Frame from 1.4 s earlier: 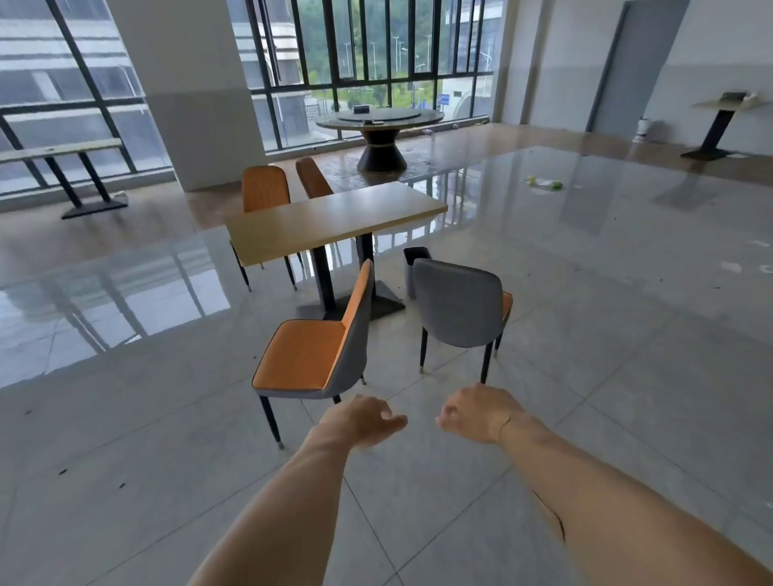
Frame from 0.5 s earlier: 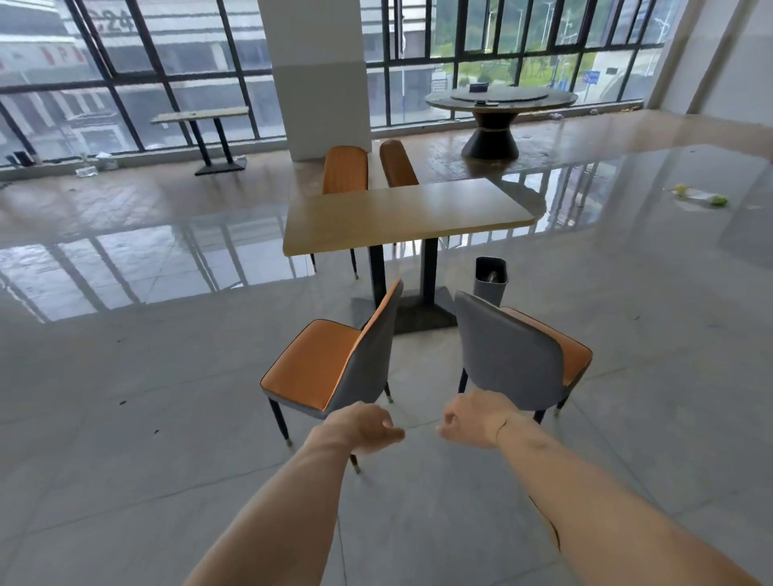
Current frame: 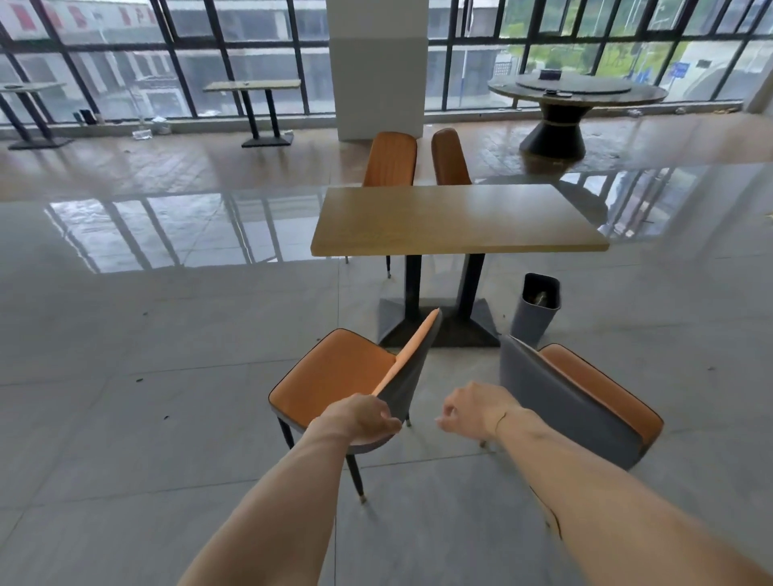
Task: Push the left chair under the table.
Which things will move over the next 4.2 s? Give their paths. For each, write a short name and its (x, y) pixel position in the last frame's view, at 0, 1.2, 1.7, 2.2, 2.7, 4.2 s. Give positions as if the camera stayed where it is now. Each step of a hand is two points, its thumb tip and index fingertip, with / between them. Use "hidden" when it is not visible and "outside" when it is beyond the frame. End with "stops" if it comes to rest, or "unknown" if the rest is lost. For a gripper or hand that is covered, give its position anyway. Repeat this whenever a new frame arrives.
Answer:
orange and grey chair: (356, 381) (354, 384) (358, 385) (359, 365) (356, 356) (361, 353)
left hand: (401, 421)/(392, 429) (406, 342)/(396, 349) (405, 347)/(397, 353) (383, 347)/(378, 352) (362, 338)/(360, 345) (324, 340)/(312, 314)
right hand: (436, 419)/(451, 422) (416, 333)/(406, 333) (420, 327)/(418, 335) (405, 335)/(405, 342) (386, 326)/(391, 337) (338, 343)/(358, 329)

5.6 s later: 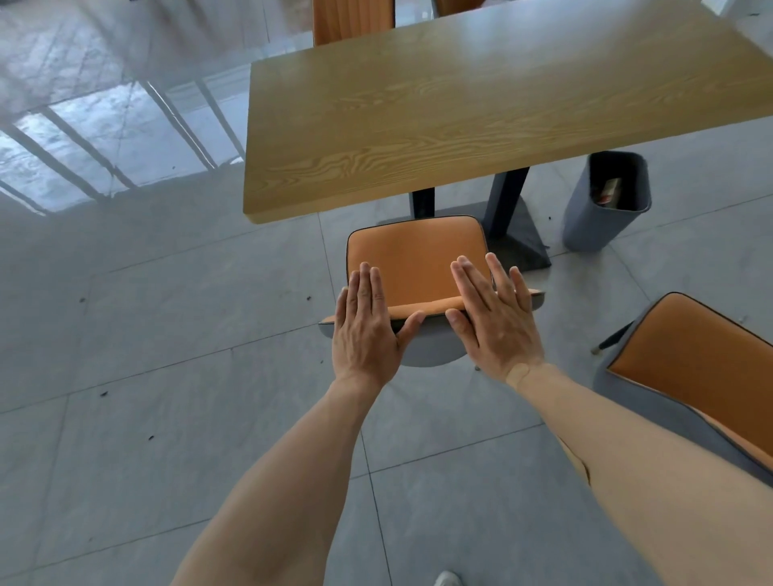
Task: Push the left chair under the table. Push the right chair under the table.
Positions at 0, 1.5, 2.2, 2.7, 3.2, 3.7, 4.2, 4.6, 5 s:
orange and grey chair: (694, 381) (694, 381) (694, 381) (698, 403) (680, 409) (668, 418) (673, 412) (672, 389) (662, 373)
left hand: (417, 312)/(369, 270) outside outside outside outside outside outside outside outside
right hand: (449, 308)/(458, 266) outside outside outside outside outside outside outside outside

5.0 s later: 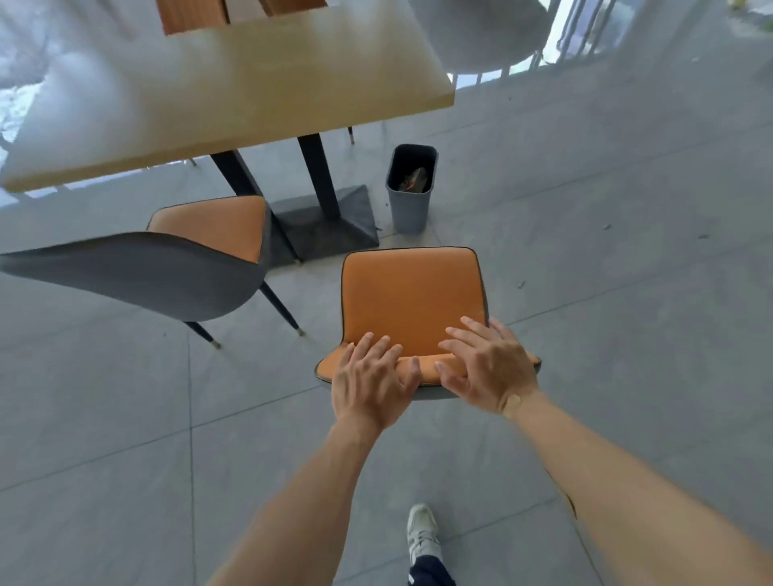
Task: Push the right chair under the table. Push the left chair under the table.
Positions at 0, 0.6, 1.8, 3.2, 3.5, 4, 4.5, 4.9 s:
orange and grey chair: (414, 320) (430, 312) (385, 261) (354, 214) (348, 213) (323, 222) stops
left hand: (411, 357)/(395, 348) (468, 362)/(423, 357) (406, 262)/(380, 274) (349, 185)/(331, 200) (383, 189)/(364, 197) (555, 138)/(532, 150) (708, 55)/(685, 59) outside
right hand: (440, 357)/(447, 346) (493, 364)/(497, 350) (424, 254)/(427, 257) (365, 180)/(374, 188) (399, 181)/(406, 189) (603, 134)/(596, 147) (769, 45)/(753, 53) outside

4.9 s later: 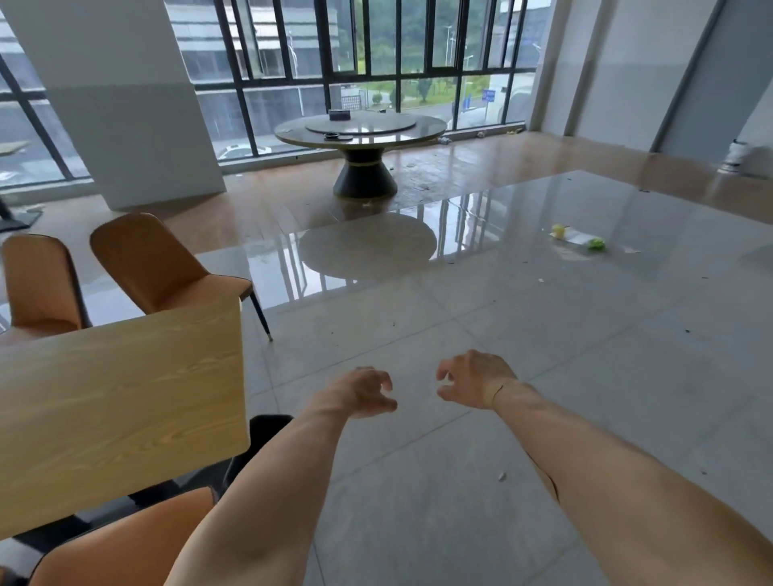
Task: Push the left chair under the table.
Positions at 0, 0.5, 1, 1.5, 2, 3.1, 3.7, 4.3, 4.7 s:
left hand: (392, 397)/(387, 383) (375, 302)/(372, 300) (375, 242)/(370, 244) (339, 214)/(334, 218) (311, 194)/(308, 198) (220, 175)/(218, 181) (167, 172)/(164, 178) (119, 185)/(113, 194) (122, 199)/(119, 209)
right hand: (435, 381)/(437, 369) (411, 294)/(411, 292) (405, 230)/(402, 232) (360, 202)/(359, 205) (330, 187)/(329, 190) (231, 166)/(231, 171) (171, 163)/(171, 168) (114, 182)/(112, 188) (104, 199)/(102, 206)

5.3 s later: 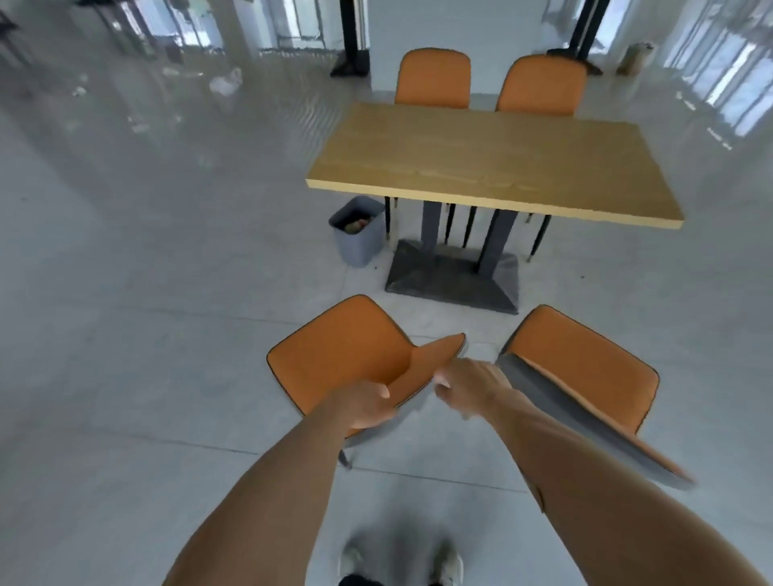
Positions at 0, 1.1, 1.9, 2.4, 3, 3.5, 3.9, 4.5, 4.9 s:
orange and grey chair: (356, 360) (364, 368) (363, 362) (351, 351) (357, 359) (363, 371) (368, 354) (394, 294) (406, 271)
left hand: (393, 406)/(381, 411) (387, 395)/(383, 406) (399, 387)/(370, 387) (375, 374)/(359, 381) (315, 398)/(307, 399) (300, 411)/(294, 407) (314, 382)/(310, 383) (361, 284)/(354, 291) (378, 253)/(372, 259)
right hand: (436, 379)/(441, 387) (422, 368)/(419, 369) (411, 371)/(420, 368) (390, 358)/(405, 364) (337, 399)/(356, 414) (324, 418)/(348, 425) (336, 389)/(358, 393) (381, 288)/(393, 301) (397, 254)/(408, 270)

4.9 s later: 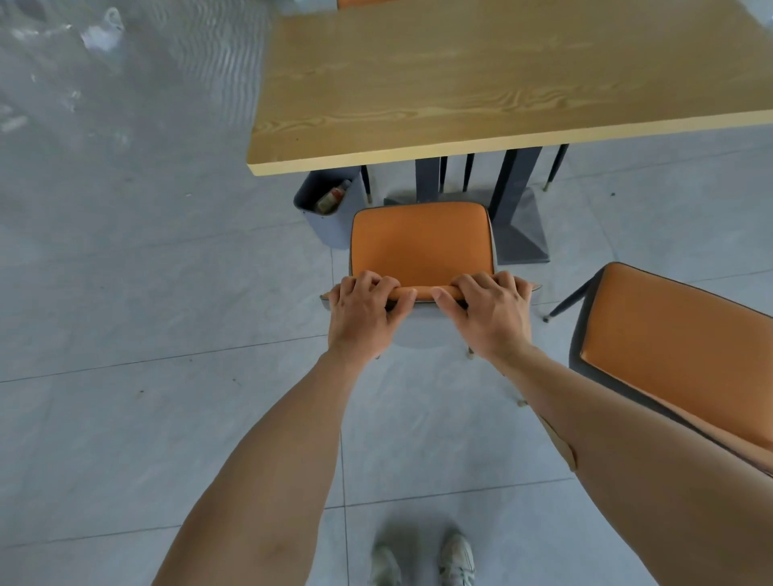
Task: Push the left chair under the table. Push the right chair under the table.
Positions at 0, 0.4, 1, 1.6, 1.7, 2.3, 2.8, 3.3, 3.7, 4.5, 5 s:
orange and grey chair: (424, 266) (419, 250) (413, 252) (406, 258) stops
orange and grey chair: (682, 362) (682, 362) (682, 362) (682, 362) (682, 362) (682, 362) (682, 362) (686, 375) (674, 376) (675, 377) (670, 391)
left hand: (407, 291)/(393, 293) (387, 261)/(376, 267) (385, 271)/(372, 261) (531, 369)/(503, 349) (603, 418)/(562, 384) outside outside outside outside outside outside
right hand: (441, 288)/(457, 300) (421, 260)/(440, 278) (420, 274)/(438, 265) (578, 393)/(585, 376) (662, 453)/(658, 446) outside outside outside outside outside outside

